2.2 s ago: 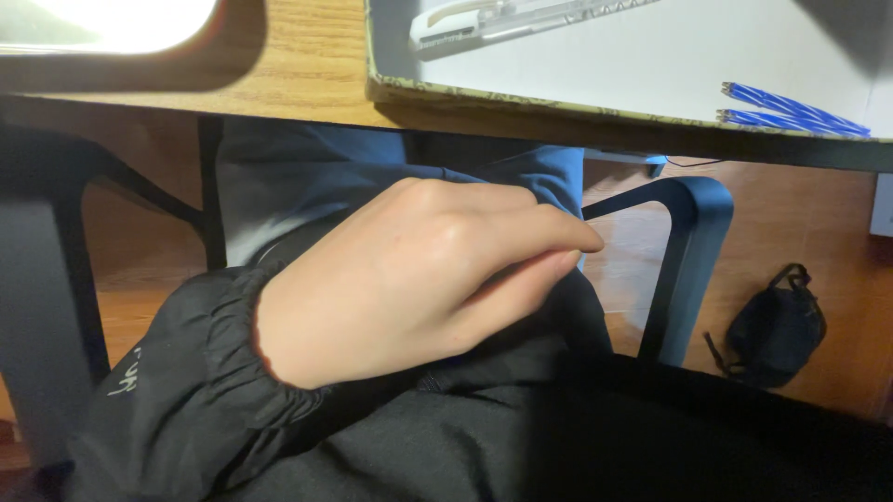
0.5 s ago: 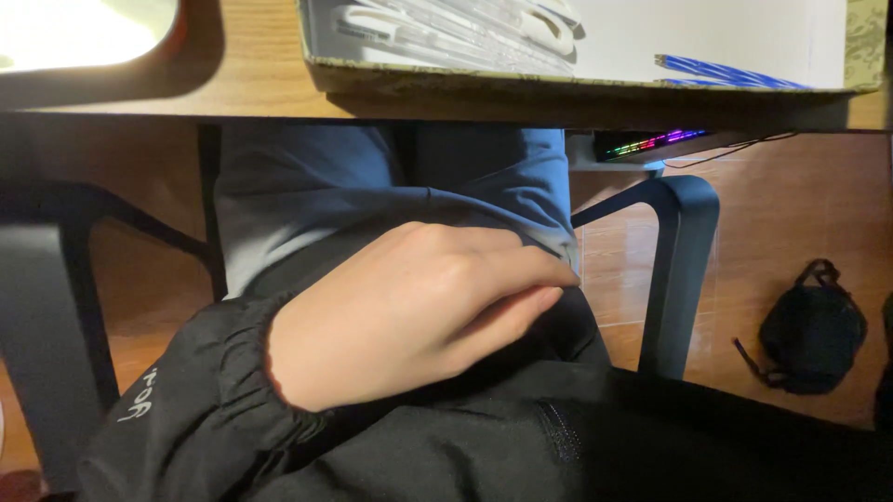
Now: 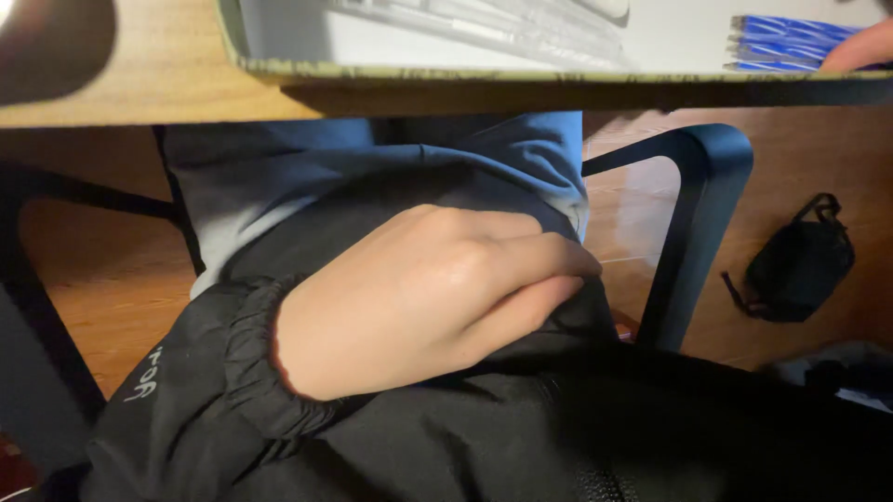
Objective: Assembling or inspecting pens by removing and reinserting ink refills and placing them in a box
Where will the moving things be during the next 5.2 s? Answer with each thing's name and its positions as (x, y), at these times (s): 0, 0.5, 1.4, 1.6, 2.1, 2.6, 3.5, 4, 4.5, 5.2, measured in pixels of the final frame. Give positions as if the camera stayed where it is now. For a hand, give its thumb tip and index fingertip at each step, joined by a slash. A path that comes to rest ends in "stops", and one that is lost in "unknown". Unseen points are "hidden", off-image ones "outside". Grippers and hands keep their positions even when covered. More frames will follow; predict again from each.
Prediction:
clear pen barrel with white clip: hidden hidden outside outside hidden hidden (781, 194) (733, 223) (737, 228) (741, 241)
left hand: (566, 282)/(582, 282) (627, 395)/(649, 363) outside outside unknown

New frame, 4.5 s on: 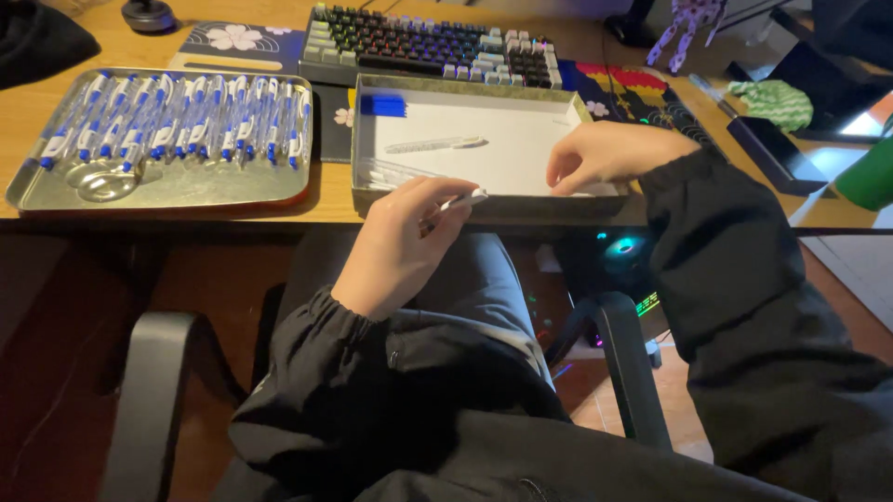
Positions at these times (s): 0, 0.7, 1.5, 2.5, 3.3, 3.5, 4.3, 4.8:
clear pen barrel with white clip: (458, 202) (470, 213) (462, 202) (453, 209) (467, 225) (475, 219) (366, 169) (352, 178)
thin blue ink refill: hidden (558, 172) (605, 173) (564, 181) (546, 203) (539, 196) hidden hidden
left hand: (468, 209)/(479, 190) (476, 225)/(483, 202) (472, 214)/(485, 183) (490, 208)/(486, 199) (501, 225)/(494, 213) (498, 223)/(492, 208) (381, 166)/(383, 164) (372, 168)/(374, 164)
right hand: (558, 195)/(553, 182) (551, 179)/(559, 172) (587, 182)/(597, 152) (547, 188)/(542, 181) (513, 216)/(512, 212) (515, 208)/(519, 183) (397, 131)/(407, 130) (394, 113)/(409, 124)

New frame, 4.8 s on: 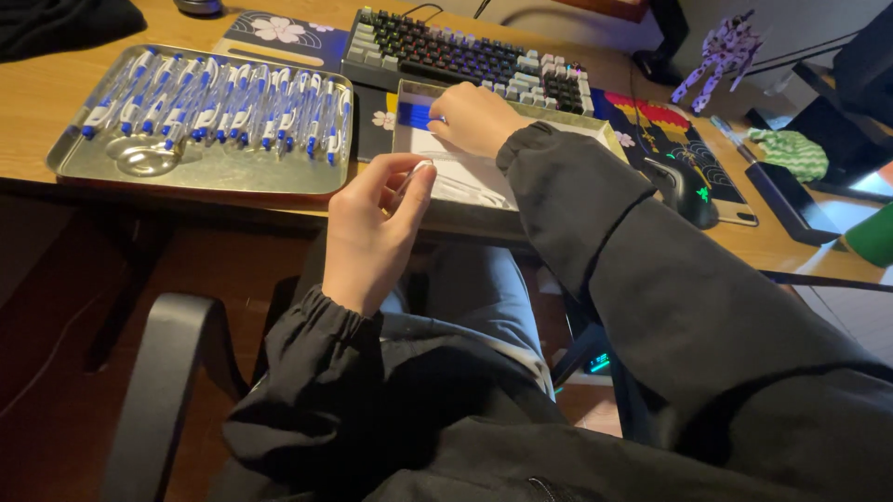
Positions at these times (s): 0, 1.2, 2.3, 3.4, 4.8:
clear pen barrel with white clip: (407, 181) (465, 197) (518, 220) (512, 230) (556, 245)
short blue pen plunger: (438, 120) (557, 95) (578, 203) (556, 220) (584, 243)
left hand: (430, 174)/(429, 170) (487, 193)/(495, 186) (526, 225)/(533, 209) (537, 233)/(535, 220) (536, 256)/(545, 243)
right hand: (435, 122)/(448, 134) (551, 115)/(542, 73) (553, 197)/(549, 198) (565, 215)/(564, 203) (597, 235)/(585, 177)

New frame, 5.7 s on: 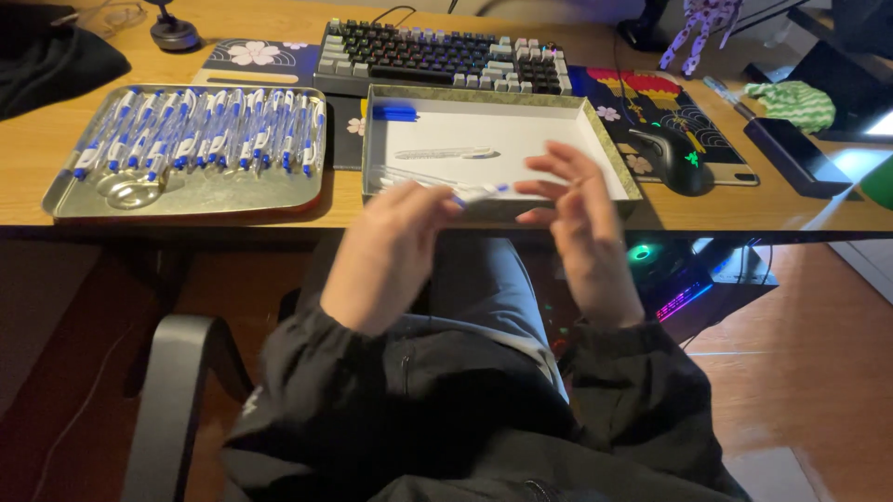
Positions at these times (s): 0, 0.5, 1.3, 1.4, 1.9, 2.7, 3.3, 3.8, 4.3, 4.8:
clear pen barrel with white clip: (463, 197) (119, 73) (99, 142) stops
clear pen barrel with white clip: (448, 153) (448, 153) (448, 153) (448, 153) (450, 139) (412, 160) (415, 165) (421, 161) (466, 179) (441, 173)
short blue pen plunger: (500, 188) (129, 47) (82, 173) stops
small metal spring: hidden hidden hidden hidden hidden hidden hidden hidden (510, 141) (484, 132)
left hand: (442, 220)/(458, 204) (114, 89)/(122, 85) (404, 141)/(402, 153) (428, 170)/(413, 169) (410, 137)/(416, 146) (409, 215)/(404, 204) (415, 222)/(413, 214) (415, 218)/(413, 203) (445, 231)/(453, 214) (433, 240)/(449, 191)
right hand: (574, 196)/(554, 145) (604, 174)/(582, 155) (554, 201)/(535, 210) (554, 202)/(537, 207) (569, 163)/(553, 171) (559, 197)/(558, 200) (575, 195)/(573, 192) (578, 199)/(576, 196) (495, 126)/(494, 102) (487, 122)/(491, 105)

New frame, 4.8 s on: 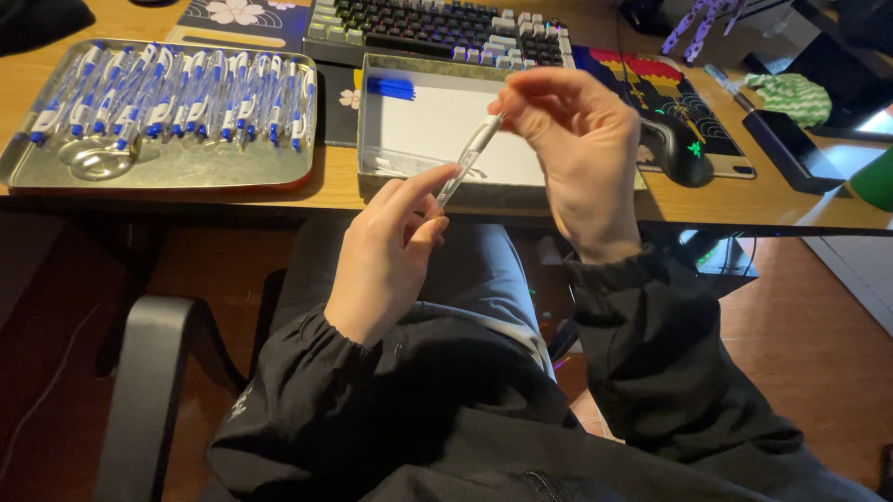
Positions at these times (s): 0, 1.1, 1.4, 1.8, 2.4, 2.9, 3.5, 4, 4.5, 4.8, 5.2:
clear pen barrel with white clip: (467, 159) (461, 195) (459, 203) (458, 220) (444, 234) (423, 219) (331, 165) (308, 181) (319, 197) (360, 212) (447, 236)
thin blue ink refill: hidden hidden (572, 174) (585, 110) (525, 132) (496, 142) hidden hidden hidden hidden hidden
short blue pen plunger: hidden hidden hidden hidden hidden hidden hidden hidden (422, 129) (486, 103) (502, 190)
left hand: (435, 227)/(455, 175) (446, 216)/(462, 202) (445, 228)/(459, 209) (460, 230)/(473, 203) (469, 235)/(473, 209) (450, 216)/(447, 189) (350, 165)/(321, 113) (331, 175)/(317, 130) (352, 182)/(357, 163) (399, 195)/(402, 180) (482, 235)/(483, 210)
right hand: (505, 102)/(509, 83) (561, 201)/(566, 198) (565, 177)/(570, 179) (592, 96)/(563, 84) (509, 153)/(502, 141) (479, 164)/(473, 151) (447, 102)/(423, 111) (389, 120)/(423, 125) (445, 136)/(452, 142) (481, 132)/(474, 106) (489, 197)/(491, 186)

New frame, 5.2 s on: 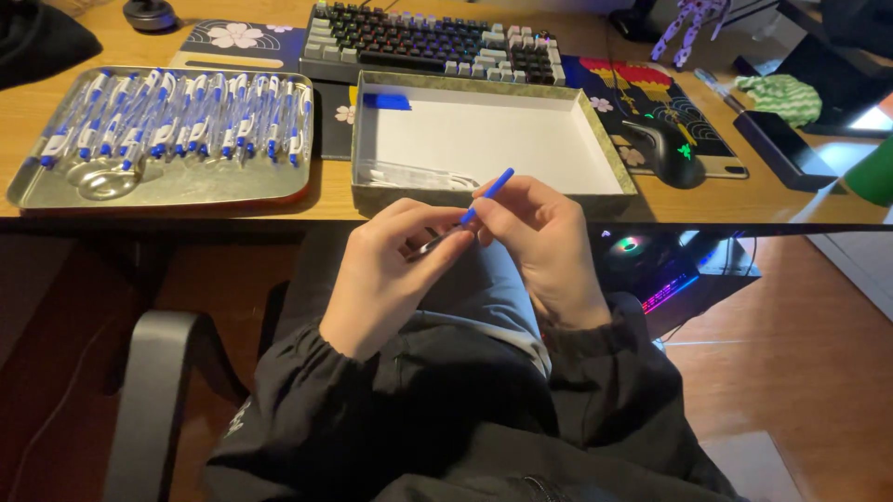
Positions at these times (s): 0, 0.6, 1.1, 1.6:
clear pen barrel with white clip: (435, 240) (427, 238) (435, 242) (408, 207)
short blue pen plunger: (488, 195) (482, 210) (482, 221) (421, 180)
left hand: (469, 239)/(469, 214) (457, 229)/(461, 212) (465, 237)/(473, 219) (429, 208)/(429, 203)
right hand: (476, 202)/(478, 192) (488, 208)/(480, 184) (498, 211)/(495, 200) (632, 109)/(619, 108)

